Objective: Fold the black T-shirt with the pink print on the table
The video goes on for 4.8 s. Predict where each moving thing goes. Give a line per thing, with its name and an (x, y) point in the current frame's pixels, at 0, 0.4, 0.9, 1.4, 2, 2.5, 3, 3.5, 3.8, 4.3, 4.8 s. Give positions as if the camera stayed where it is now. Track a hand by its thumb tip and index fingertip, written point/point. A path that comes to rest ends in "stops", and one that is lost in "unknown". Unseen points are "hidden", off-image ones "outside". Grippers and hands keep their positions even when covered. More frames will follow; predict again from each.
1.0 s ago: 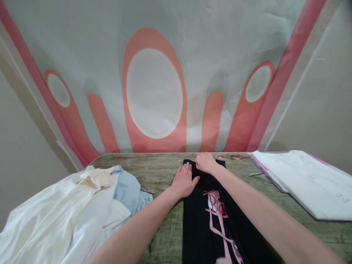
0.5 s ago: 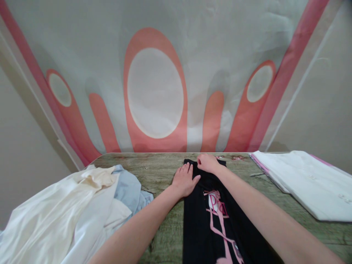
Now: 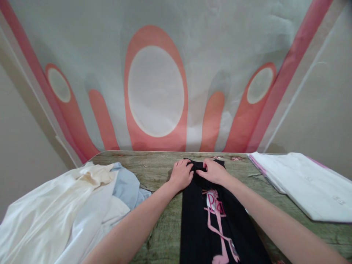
black T-shirt with pink print: (217, 211) (216, 211) (217, 210) (217, 211) (217, 212) (217, 210) (216, 211) (214, 204) (214, 196) stops
left hand: (194, 172)/(194, 166) (195, 173)/(196, 167) (195, 173)/(194, 165) (195, 174)/(192, 164) (195, 174)/(192, 163) (192, 170)/(190, 162) (186, 159)/(186, 159) (184, 156)/(184, 157) (182, 154)/(184, 152) (191, 166)/(188, 156) (195, 165)/(195, 158)
right hand: (200, 170)/(204, 168) (213, 166)/(213, 167) (221, 161)/(218, 158) (210, 167)/(211, 170) (212, 166)/(211, 168) (212, 166)/(211, 168) (210, 167)/(208, 169) (196, 178)/(194, 165) (195, 172)/(192, 161) (196, 172)/(195, 160) (201, 164)/(200, 159)

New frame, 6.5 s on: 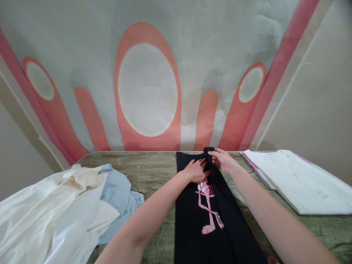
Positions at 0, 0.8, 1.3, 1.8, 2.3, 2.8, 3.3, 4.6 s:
left hand: (211, 173)/(209, 164) (193, 160)/(195, 153) (191, 159)/(193, 154) (197, 162)/(199, 159) (206, 175)/(212, 173) (206, 176)/(209, 175) (204, 178)/(210, 173) (204, 169)/(206, 170)
right hand: (208, 153)/(210, 150) (211, 157)/(206, 156) (210, 158)/(208, 154) (206, 160)/(207, 154) (215, 154)/(213, 150) (211, 159)/(210, 155) (212, 173)/(210, 174) (218, 186)/(214, 188)

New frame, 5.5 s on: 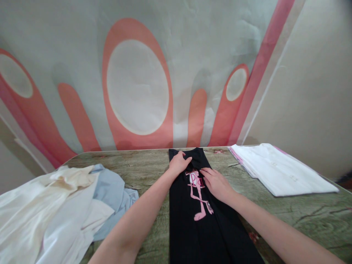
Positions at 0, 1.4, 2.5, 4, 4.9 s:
black T-shirt with pink print: (199, 188) (199, 188) (198, 188) (198, 189) (195, 181)
left hand: (191, 158)/(185, 156) (196, 159)/(199, 159) (198, 169)/(201, 162) (188, 196)/(184, 177) (182, 172)/(179, 159)
right hand: (206, 177)/(200, 172) (207, 179)/(198, 171) (200, 182)/(198, 170) (201, 188)/(198, 172) (198, 181)/(197, 167)

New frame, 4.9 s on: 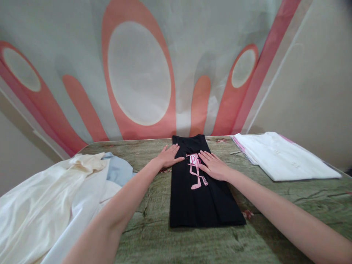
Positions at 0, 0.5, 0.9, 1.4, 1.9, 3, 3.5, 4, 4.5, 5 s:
black T-shirt with pink print: (197, 167) (199, 171) (200, 177) stops
left hand: (184, 159)/(181, 147) (191, 206)/(193, 182) (194, 208)/(194, 183) (189, 208)/(190, 182) (186, 161)/(182, 151) (176, 140)/(174, 140) (174, 137)/(174, 136) (173, 140)/(173, 137) (170, 140)/(173, 137) (181, 147)/(181, 143)
right hand: (199, 167)/(199, 154) (213, 197)/(206, 176) (213, 200)/(206, 176) (212, 191)/(206, 171) (200, 163)/(199, 152) (203, 140)/(203, 140) (203, 138)/(204, 139) (203, 137)/(202, 135) (192, 148)/(191, 141) (191, 148)/(190, 141)

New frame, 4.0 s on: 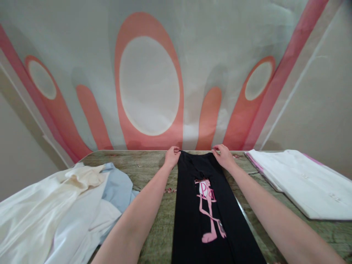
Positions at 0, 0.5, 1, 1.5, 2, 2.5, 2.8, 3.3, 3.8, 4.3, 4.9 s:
left hand: (179, 152)/(179, 149) (176, 152)/(180, 149) (188, 162)/(188, 156) (191, 162)/(187, 154) (186, 160)/(188, 154) (187, 160)/(185, 156) (187, 160)/(184, 154) (185, 158)/(185, 153) (190, 162)/(192, 161) (194, 164)/(194, 160) (193, 164)/(189, 152)
right hand: (212, 151)/(212, 149) (200, 163)/(198, 155) (200, 164)/(198, 155) (200, 163)/(199, 154) (209, 153)/(210, 153) (210, 156)/(215, 155) (210, 157)/(214, 156) (207, 154)/(208, 153) (197, 166)/(199, 166) (215, 160)/(215, 160) (206, 159)/(202, 158)

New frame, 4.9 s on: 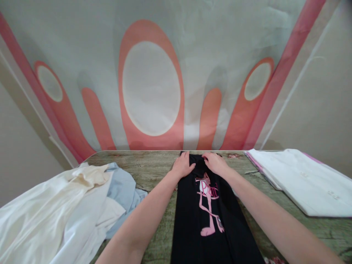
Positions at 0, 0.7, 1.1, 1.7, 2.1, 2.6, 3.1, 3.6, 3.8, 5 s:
left hand: (194, 164)/(190, 152) (195, 164)/(188, 154) (193, 162)/(187, 154) (209, 170)/(207, 162) (212, 177)/(209, 164) (209, 176)/(207, 169) (196, 159)/(197, 155) (202, 167)/(199, 167) (200, 164)/(199, 161) (194, 159)/(195, 157)
right hand: (207, 159)/(203, 157) (207, 158)/(207, 159) (208, 161)/(208, 162) (217, 156)/(219, 154) (219, 154)/(222, 156) (209, 153)/(208, 151) (213, 158)/(211, 155) (208, 165)/(206, 160) (206, 169)/(204, 158) (214, 158)/(212, 157)

